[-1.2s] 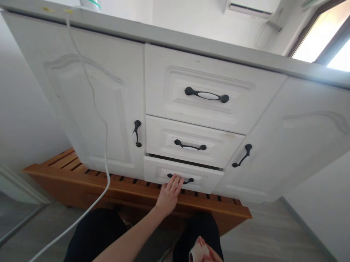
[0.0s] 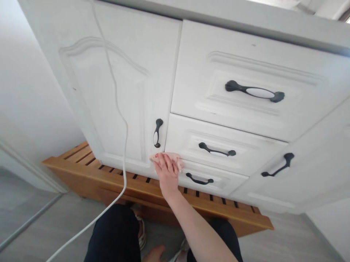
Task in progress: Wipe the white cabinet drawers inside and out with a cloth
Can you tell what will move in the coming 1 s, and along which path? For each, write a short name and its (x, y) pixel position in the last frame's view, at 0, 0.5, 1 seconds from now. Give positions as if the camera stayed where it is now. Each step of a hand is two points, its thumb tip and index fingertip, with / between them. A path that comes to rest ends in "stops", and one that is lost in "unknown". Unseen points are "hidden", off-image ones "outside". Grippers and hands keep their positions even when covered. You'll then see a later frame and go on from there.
pink and white cloth: (170, 162) (196, 176) (219, 195)
left hand: (160, 261)/(167, 252) (159, 255)/(164, 251) (158, 254)/(163, 251)
right hand: (159, 170)/(154, 162) (192, 186)/(182, 179) (226, 202)/(216, 189)

